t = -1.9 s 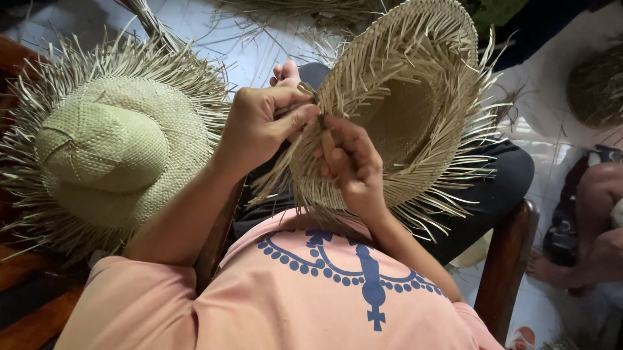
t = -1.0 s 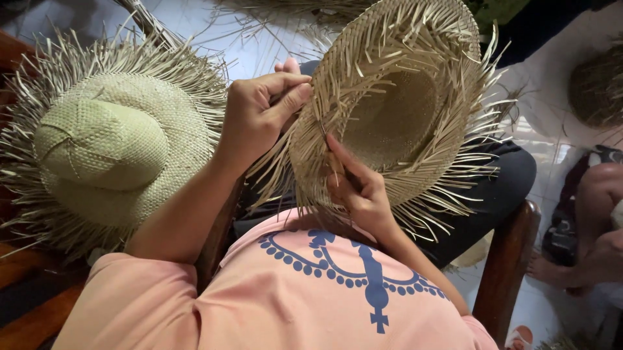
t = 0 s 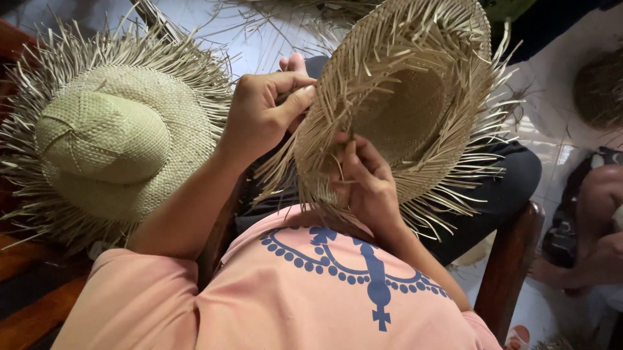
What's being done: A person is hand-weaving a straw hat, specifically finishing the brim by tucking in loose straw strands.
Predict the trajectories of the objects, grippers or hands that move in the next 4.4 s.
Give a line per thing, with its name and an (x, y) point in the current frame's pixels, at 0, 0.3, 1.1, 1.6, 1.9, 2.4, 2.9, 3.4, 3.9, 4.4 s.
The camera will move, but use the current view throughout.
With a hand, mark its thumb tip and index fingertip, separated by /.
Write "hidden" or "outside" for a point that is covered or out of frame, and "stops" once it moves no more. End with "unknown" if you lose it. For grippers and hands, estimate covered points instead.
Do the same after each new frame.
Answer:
wooden-handled metal weaving tool: (348, 156) (364, 142) (334, 131) (331, 125) (333, 124) (332, 124) (333, 120) (338, 122) stops
left hand: (308, 90)/(318, 89) (317, 102)/(321, 96) (306, 104)/(293, 114) (312, 102)/(301, 110) (311, 101)/(310, 95) (314, 104)/(291, 109) (315, 104)/(301, 104) (321, 106)/(304, 114) (324, 105)/(322, 93) (324, 102)/(303, 113)
right hand: (351, 154)/(340, 134) (348, 141)/(351, 134) (336, 144)/(335, 120) (339, 146)/(335, 127) (341, 144)/(336, 128) (329, 149)/(334, 128) (332, 138)/(337, 121) (343, 143)/(343, 123) (344, 141)/(345, 121) (337, 141)/(342, 121)

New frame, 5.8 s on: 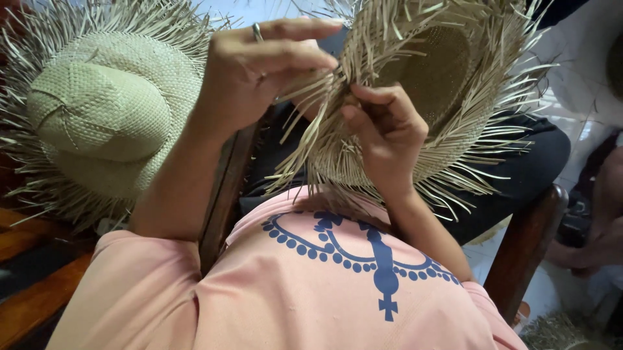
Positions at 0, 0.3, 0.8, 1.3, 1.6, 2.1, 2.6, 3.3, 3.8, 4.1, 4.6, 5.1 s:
wooden-handled metal weaving tool: (349, 95) (344, 98) (347, 100) (348, 99) (346, 99) (345, 99) (346, 102) (337, 102) (333, 98) (340, 101) (340, 98) (341, 106)
left hand: (324, 66)/(330, 65) (320, 67)/(322, 84) (327, 64)/(323, 61) (327, 69)/(324, 63) (321, 70)/(318, 62) (322, 71)/(321, 63) (328, 71)/(336, 65) (319, 50)/(314, 57) (325, 88)/(270, 95) (328, 68)/(306, 102) (329, 67)/(331, 77) (327, 65)/(333, 47)
right hand: (345, 109)/(355, 95) (339, 112)/(349, 100) (346, 114)/(352, 102) (345, 110)/(354, 101) (344, 112)/(353, 102) (344, 112)/(351, 103) (344, 111)/(351, 104) (336, 112)/(344, 99) (335, 111)/(344, 99) (349, 112)/(343, 99) (351, 128)/(346, 92) (349, 138)/(346, 101)

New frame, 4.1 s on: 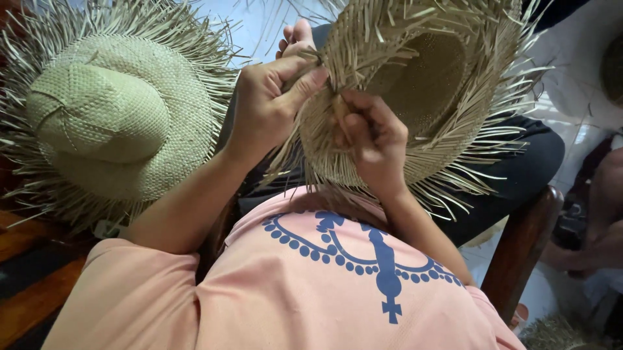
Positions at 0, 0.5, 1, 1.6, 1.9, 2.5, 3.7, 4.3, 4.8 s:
wooden-handled metal weaving tool: (338, 103) (338, 101) (339, 109) (339, 121) (340, 122) (361, 152) (383, 155) (369, 113) (372, 110)
left hand: (327, 71)/(305, 104) (328, 70)/(329, 79) (325, 68)/(331, 51) (316, 61)/(319, 40) (315, 60)/(321, 40) (317, 73)/(325, 59) (313, 80)/(317, 72) (320, 84)/(317, 91) (317, 79)/(309, 92)
right hand: (347, 114)/(341, 102) (349, 130)/(344, 94) (347, 140)/(344, 103) (356, 154)/(344, 116) (351, 152)/(346, 118) (355, 138)/(347, 128) (369, 156)/(371, 154) (330, 102)/(352, 116) (349, 119)/(361, 99)

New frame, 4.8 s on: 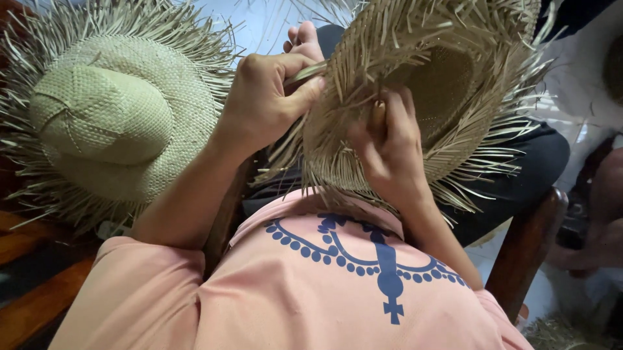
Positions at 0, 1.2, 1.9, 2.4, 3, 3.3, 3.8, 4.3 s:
wooden-handled metal weaving tool: (379, 113) (355, 112) (351, 114) (353, 113) (352, 115) (356, 104) (351, 101) (350, 102)
left hand: (323, 82)/(314, 95) (335, 83)/(334, 88) (335, 78)/(301, 103) (335, 77)/(321, 101) (339, 76)/(299, 97) (336, 79)/(297, 101) (334, 78)/(305, 106) (336, 76)/(332, 82)
right hand: (355, 122)/(367, 102) (362, 137)/(363, 112) (352, 140)/(359, 113) (354, 140)/(358, 113) (354, 143)/(357, 112) (360, 121)/(363, 109) (355, 130)/(359, 105) (352, 130)/(358, 105)

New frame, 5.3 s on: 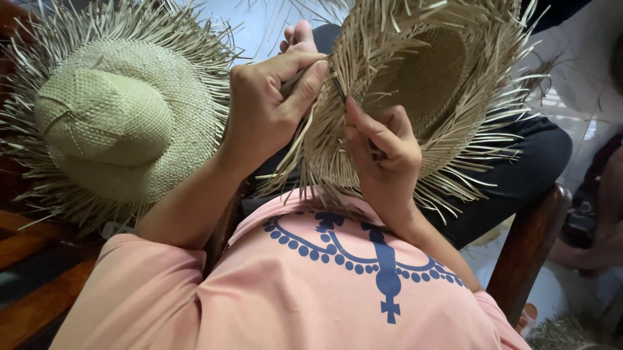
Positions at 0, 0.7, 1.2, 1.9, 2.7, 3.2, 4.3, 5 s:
wooden-handled metal weaving tool: (346, 103) (344, 103) (347, 101) (339, 107) (340, 106) (339, 111) (337, 106) (347, 120)
left hand: (324, 67)/(328, 72) (326, 69)/(323, 90) (332, 87)/(335, 86) (313, 84)/(323, 93) (315, 73)/(317, 71) (316, 74)/(324, 72) (326, 79)/(331, 69) (327, 74)/(329, 47)
right hand: (349, 129)/(354, 106) (342, 126)/(349, 101) (346, 114)/(356, 98) (339, 125)/(347, 111) (340, 128)/(347, 111) (333, 125)/(346, 110) (339, 118)/(347, 97) (354, 151)/(350, 116)

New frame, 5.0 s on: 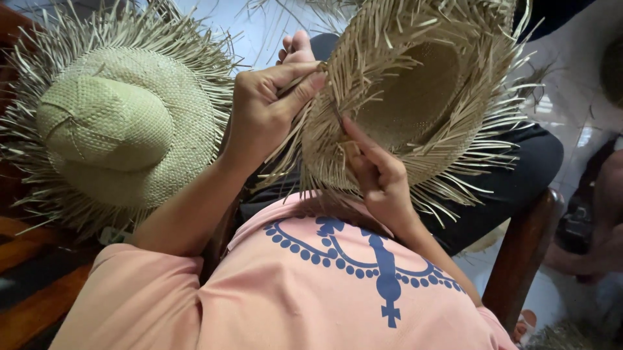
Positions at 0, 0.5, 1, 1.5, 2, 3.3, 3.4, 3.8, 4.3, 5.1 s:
tan straw hat with partly tucked brim: (411, 90) (409, 91) (408, 92) (406, 94) (408, 100) (413, 104) (411, 103) (410, 103) (409, 101) (411, 97)
wooden-handled metal weaving tool: (343, 126) (344, 138) (372, 162) (374, 153) (374, 160) (411, 99) (415, 95) (419, 84) (418, 71) (374, 124)
left hand: (323, 82)/(325, 57) (318, 76)/(329, 85) (316, 85)/(320, 81) (316, 95)/(326, 96) (317, 86)/(310, 102) (321, 94)/(323, 94) (319, 91)/(321, 94) (325, 98)/(326, 91) (322, 95)/(323, 92) (316, 93)/(320, 95)
right hand: (350, 157)/(345, 123) (352, 165)/(345, 141) (374, 149)/(363, 141) (362, 151)/(366, 151) (354, 154)/(372, 169) (387, 73)/(389, 73) (385, 75)/(396, 95) (399, 67)/(397, 69) (400, 59)/(396, 57) (343, 107)/(351, 109)

